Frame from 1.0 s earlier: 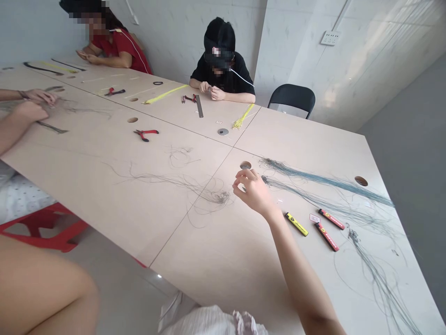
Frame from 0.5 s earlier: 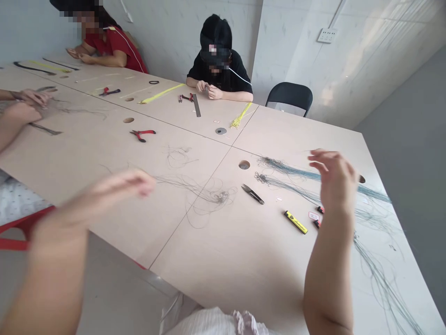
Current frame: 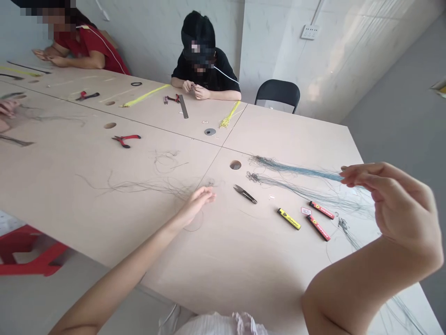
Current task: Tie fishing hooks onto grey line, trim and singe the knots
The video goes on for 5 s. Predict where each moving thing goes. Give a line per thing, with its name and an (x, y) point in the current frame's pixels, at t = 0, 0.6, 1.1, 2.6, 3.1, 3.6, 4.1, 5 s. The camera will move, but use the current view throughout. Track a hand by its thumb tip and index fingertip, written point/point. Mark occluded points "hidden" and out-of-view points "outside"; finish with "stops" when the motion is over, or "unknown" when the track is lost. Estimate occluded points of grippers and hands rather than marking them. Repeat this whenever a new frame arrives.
grey fishing line with hook: hidden (266, 205) (281, 223) (279, 223) (277, 226) (270, 225) (270, 227) (268, 222)
left hand: (216, 191)/(213, 196) (260, 176)/(250, 187) (261, 169)/(248, 183) (257, 160)/(251, 176) (261, 159)/(255, 180) (263, 161)/(256, 175) stops
right hand: (357, 177)/(351, 184) (282, 215)/(290, 222) (271, 178)/(267, 179) (264, 170)/(259, 170) (265, 169)/(262, 164) (264, 166)/(261, 164) (265, 166)/(261, 164) (268, 164)/(270, 170)

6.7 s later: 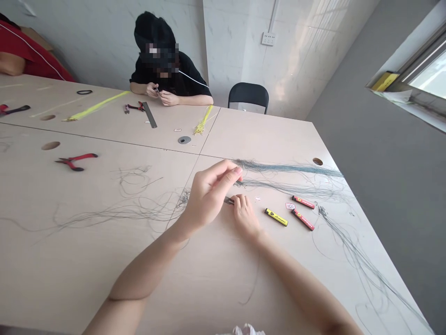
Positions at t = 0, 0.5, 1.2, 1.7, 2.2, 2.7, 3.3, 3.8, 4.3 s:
grey fishing line with hook: (259, 261) (258, 248) (259, 259) (262, 257) stops
black thread snips: (230, 201) (260, 179) (258, 189) (263, 189) (272, 195) stops
left hand: (237, 169)/(238, 185) (242, 169)/(241, 183) (244, 170)/(246, 180) (247, 174)/(249, 184) (244, 172)/(246, 184) (249, 175)/(250, 186) stops
right hand: (236, 205)/(227, 202) (260, 171)/(244, 178) (261, 173)/(252, 200) (265, 171)/(258, 199) (269, 174)/(263, 202) (269, 174)/(264, 200) (270, 177)/(264, 203) (270, 177)/(267, 200) (272, 180)/(270, 201)

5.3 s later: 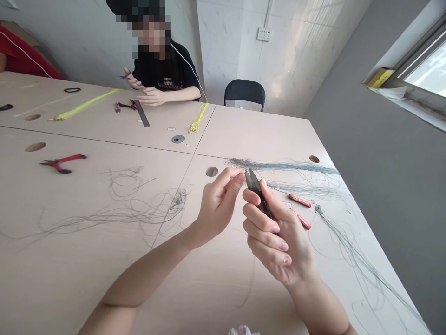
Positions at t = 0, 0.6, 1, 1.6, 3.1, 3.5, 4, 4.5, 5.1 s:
grey fishing line with hook: (254, 261) (254, 261) (254, 262) (254, 259) (254, 258) (252, 250) (252, 250) (252, 249) (253, 256)
black thread snips: (258, 194) (257, 194) (257, 194) (256, 193) (258, 194) (273, 176) (275, 177) (268, 185) (253, 194)
left hand: (244, 175)/(244, 186) (243, 175)/(244, 185) (242, 175)/(243, 186) (243, 175)/(243, 185) (243, 174)/(245, 186) (241, 175)/(239, 192) (241, 177)/(238, 196) (240, 174)/(239, 191) (241, 171)/(240, 186)
right hand: (262, 178)/(259, 202) (260, 178)/(257, 203) (259, 179)/(257, 201) (258, 178)/(256, 200) (257, 177)/(254, 195) (257, 170)/(251, 178) (250, 171)/(251, 182) (272, 162)/(255, 187) (254, 174)/(249, 205)

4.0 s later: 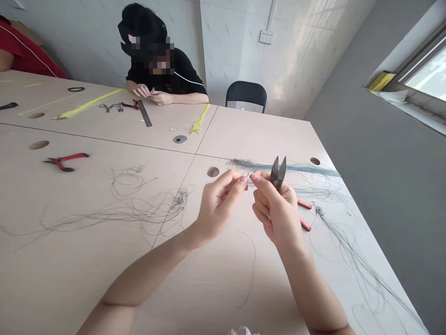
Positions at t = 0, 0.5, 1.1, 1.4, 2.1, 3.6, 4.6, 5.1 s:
left hand: (244, 178)/(241, 196) (243, 174)/(241, 191) (244, 171)/(243, 186) (248, 173)/(245, 187) (243, 170)/(244, 185) (242, 173)/(246, 185) (237, 171)/(238, 187) (238, 172)/(239, 189)
right hand: (253, 172)/(254, 183) (275, 163)/(257, 187) (258, 175)/(252, 205) (256, 176)/(252, 203) (256, 178)/(250, 206) (258, 176)/(250, 197) (251, 177)/(251, 199) (251, 176)/(249, 198)

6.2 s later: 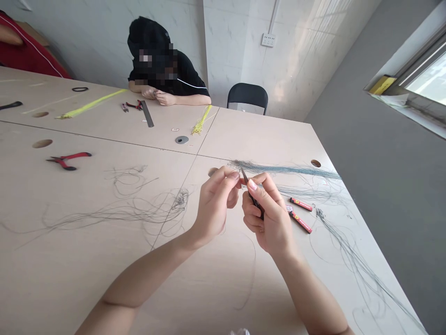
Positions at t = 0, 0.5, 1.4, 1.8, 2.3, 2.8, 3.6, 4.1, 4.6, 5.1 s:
grey fishing line with hook: (254, 251) (254, 250) (253, 282) (252, 284) (250, 263) (251, 246) stops
black thread snips: hidden hidden (230, 217) (244, 218) stops
yellow lighter: hidden hidden (280, 225) (280, 225) (280, 205) (267, 181) stops
left hand: (239, 173)/(232, 192) (238, 173)/(236, 191) (217, 162)/(215, 181) (225, 169)/(226, 186) (242, 169)/(239, 185) (254, 174)/(248, 191) (252, 175)/(246, 191) (251, 174)/(245, 190) stops
right hand: (247, 179)/(252, 194) (247, 178)/(253, 192) (225, 218)/(225, 216) (246, 215)/(244, 207) (278, 202)/(269, 206) (259, 163)/(260, 190) (256, 169)/(262, 189) (257, 169)/(261, 189) (258, 167)/(260, 189) (256, 166)/(261, 190)

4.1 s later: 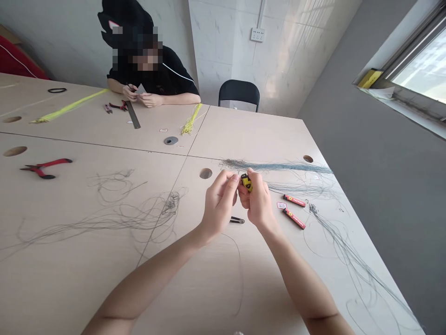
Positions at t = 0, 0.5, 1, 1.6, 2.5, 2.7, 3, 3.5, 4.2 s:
yellow lighter: (247, 183) (245, 184) (246, 185) (244, 185) (252, 178) (251, 178) (255, 175) (255, 176) (254, 180)
left hand: (238, 176)/(234, 192) (235, 176)/(233, 193) (236, 176)/(234, 193) (236, 176)/(234, 193) (234, 173)/(230, 190) (234, 173)/(230, 190) (231, 169)/(233, 185) (237, 173)/(237, 175) (234, 176)/(235, 182)
right hand: (246, 170)/(250, 190) (246, 167)/(249, 189) (244, 166)/(250, 190) (245, 170)/(251, 191) (242, 166)/(241, 178) (241, 167)/(239, 176) (242, 168)/(244, 177) (242, 167)/(247, 178) (252, 171)/(252, 172)

